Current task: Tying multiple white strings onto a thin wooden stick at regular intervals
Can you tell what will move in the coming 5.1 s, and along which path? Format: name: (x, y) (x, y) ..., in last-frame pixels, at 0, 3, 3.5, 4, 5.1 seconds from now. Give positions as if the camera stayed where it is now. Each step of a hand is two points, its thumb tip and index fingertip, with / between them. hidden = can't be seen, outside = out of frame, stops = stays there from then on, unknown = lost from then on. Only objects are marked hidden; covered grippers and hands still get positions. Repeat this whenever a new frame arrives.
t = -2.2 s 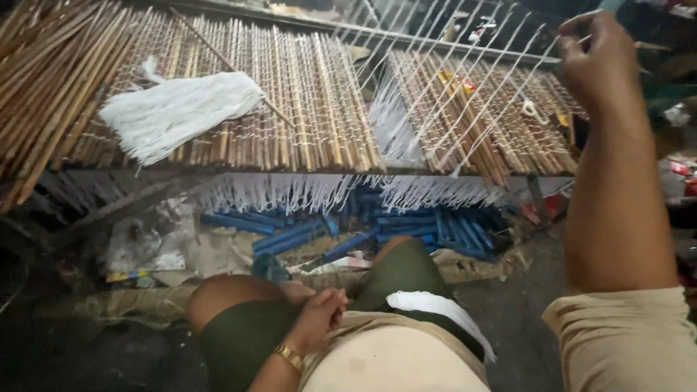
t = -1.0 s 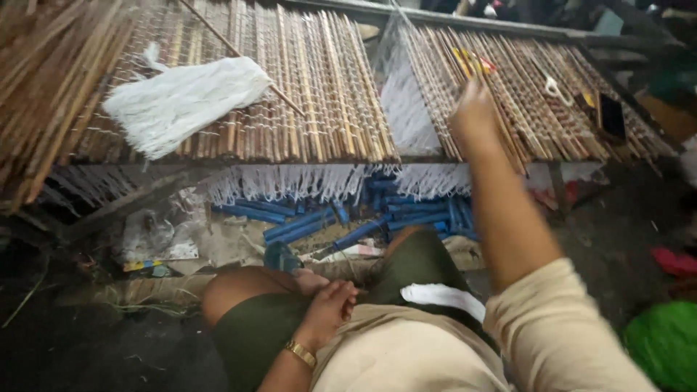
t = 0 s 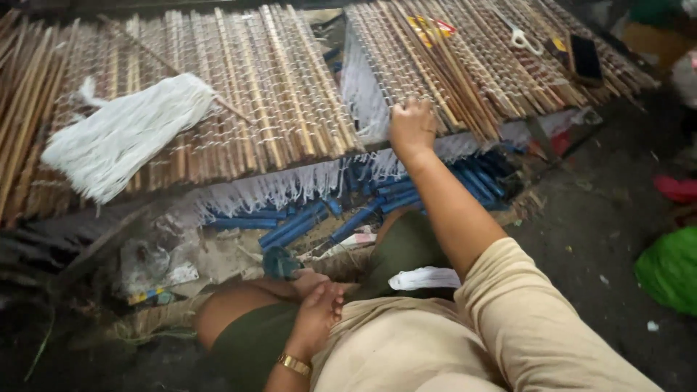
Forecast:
thin wooden stick with a reddish end: hidden (522, 262) (391, 249) (337, 261) (336, 239)
small bundle of white strings: (430, 279) (434, 289) (377, 288) (414, 307) (398, 279)
left hand: (332, 285)/(338, 291) (376, 270)/(365, 259) (268, 249)/(289, 229) (222, 279)/(216, 259) (388, 263)/(373, 252)
right hand: (402, 117)/(399, 119) (632, 250)/(653, 264) (505, 255)/(513, 257) (400, 255)/(391, 241) (410, 243)/(398, 237)

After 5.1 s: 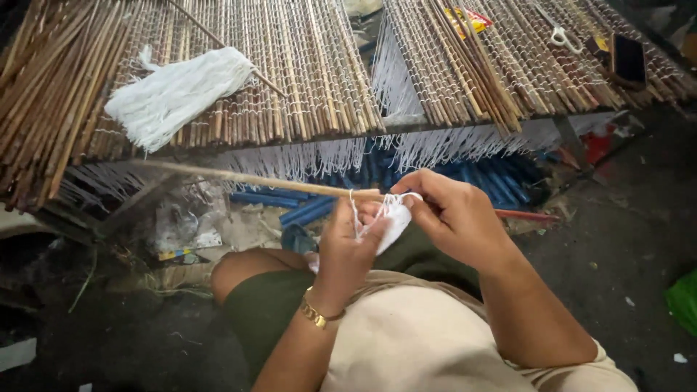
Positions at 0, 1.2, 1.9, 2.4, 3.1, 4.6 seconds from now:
thin wooden stick with a reddish end: (343, 193) (356, 199) (363, 193) (364, 184) (392, 112) (316, 184)
small bundle of white strings: (392, 223) (385, 229) (381, 233) (370, 222) (437, 185) (389, 230)
left hand: (389, 221)/(376, 211) (362, 208)/(373, 213) (319, 204)/(332, 208) (242, 195)/(256, 175) (292, 212)/(296, 210) (354, 198)/(358, 188)
right hand: (410, 201)/(400, 196) (398, 204)/(404, 205) (401, 199)/(408, 200) (406, 189)/(413, 191) (464, 133)/(472, 129) (411, 197)/(423, 196)

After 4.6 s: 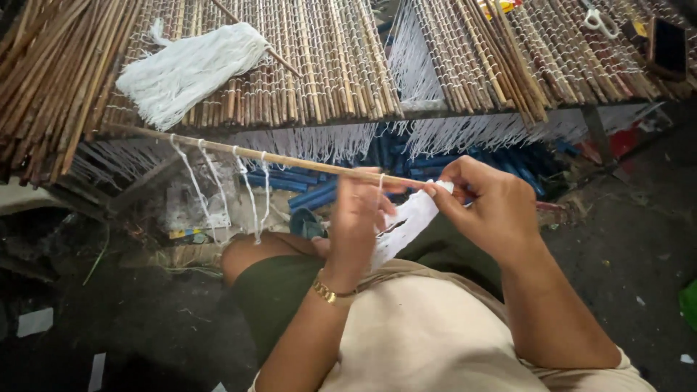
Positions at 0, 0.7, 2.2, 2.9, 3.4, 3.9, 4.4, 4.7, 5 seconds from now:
thin wooden stick with a reddish end: (332, 170) (320, 167) (307, 166) (304, 159) (314, 163) (316, 159) (309, 156) (320, 156) (366, 126)
small bundle of white strings: (407, 220) (418, 213) (405, 219) (412, 213) (406, 224) (410, 217) (401, 217) (406, 210) (430, 197)
left hand: (372, 186)/(376, 176) (423, 207)/(404, 202) (367, 186)/(381, 191) (408, 199)/(406, 196) (379, 190)/(385, 195) (347, 178)/(352, 185) (304, 173)/(319, 176) (282, 172)/(294, 165) (304, 197)/(320, 219)
right hand: (432, 187)/(445, 186) (429, 186)/(436, 189) (427, 186)/(432, 189) (429, 190)/(430, 185) (433, 188)/(435, 186) (440, 186)/(439, 186) (418, 188)/(422, 184) (433, 179)/(440, 179) (459, 144)/(475, 140)

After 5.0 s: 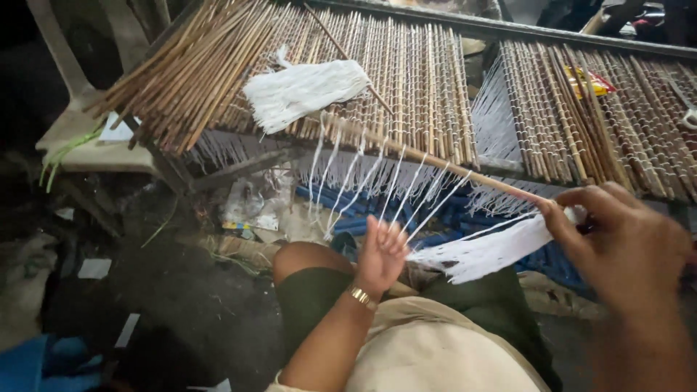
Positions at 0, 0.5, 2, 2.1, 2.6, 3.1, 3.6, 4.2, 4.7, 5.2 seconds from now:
thin wooden stick with a reddish end: (452, 168) (450, 155) (332, 164) (330, 164) (333, 157) (336, 156) (336, 156) (338, 156) (340, 153) (324, 159)
small bundle of white strings: (501, 247) (519, 233) (473, 269) (474, 266) (480, 266) (478, 270) (481, 271) (482, 270) (482, 259) (478, 265)
left hand: (370, 218)/(381, 243) (384, 232)/(387, 252) (478, 235)/(477, 241) (478, 235)/(478, 241) (431, 211)/(436, 213) (477, 230)/(478, 238) (458, 221)/(468, 227) (441, 215)/(451, 217) (440, 229)/(441, 217) (409, 218)/(419, 226)
right hand: (543, 204)/(560, 204) (558, 190)/(575, 194) (511, 243)/(506, 232) (515, 243)/(506, 233) (509, 240)/(514, 237) (503, 238)/(512, 237) (507, 237)/(515, 243) (511, 237)/(519, 242) (527, 237)/(511, 233) (508, 238)/(504, 233)

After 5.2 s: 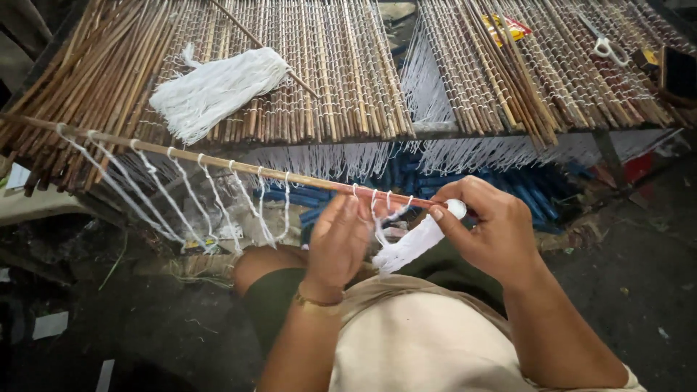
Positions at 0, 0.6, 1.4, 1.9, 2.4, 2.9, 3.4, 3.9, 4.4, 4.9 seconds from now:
thin wooden stick with a reddish end: (240, 167) (250, 155) (278, 148) (258, 167) (245, 145) (246, 149) (261, 171) (232, 198) (243, 198) (266, 174)
small bundle of white strings: (416, 240) (409, 228) (434, 214) (429, 231) (426, 240) (433, 226) (415, 236) (500, 219) (497, 271) (449, 263)
left hand: (347, 207)/(358, 212) (307, 194)/(317, 180) (398, 191)/(417, 194) (437, 217)/(430, 207) (408, 207)/(424, 215) (415, 213)/(410, 201) (386, 204)/(402, 207) (305, 205)/(313, 201) (339, 216)/(350, 216) (413, 217)/(421, 215)
right hand: (438, 206)/(434, 202) (435, 199)/(441, 199) (454, 192)/(446, 190) (442, 205)/(439, 199) (451, 198)/(444, 200) (441, 199)/(444, 199) (423, 215)/(414, 209) (598, 198)/(590, 180) (427, 268)/(416, 261) (439, 226)/(424, 219)

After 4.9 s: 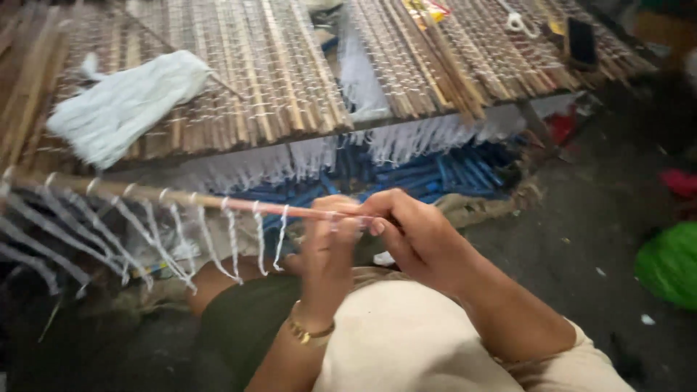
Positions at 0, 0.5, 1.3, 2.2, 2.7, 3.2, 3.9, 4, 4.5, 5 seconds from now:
thin wooden stick with a reddish end: (180, 197) (167, 163) (165, 166) (164, 169) outside outside outside outside outside (357, 43)
left hand: (350, 217)/(360, 213) (361, 212)/(368, 219) (371, 221)/(374, 218) (318, 210)/(332, 209) (335, 250)/(342, 264) (335, 250)/(340, 263) (337, 255)/(343, 268) stops
right hand: (376, 223)/(361, 218) (372, 218)/(371, 196) (370, 223)/(373, 196) (386, 206)/(360, 190) (522, 40)/(541, 26) outside outside outside (458, 9)/outside (394, 101)/(389, 82)

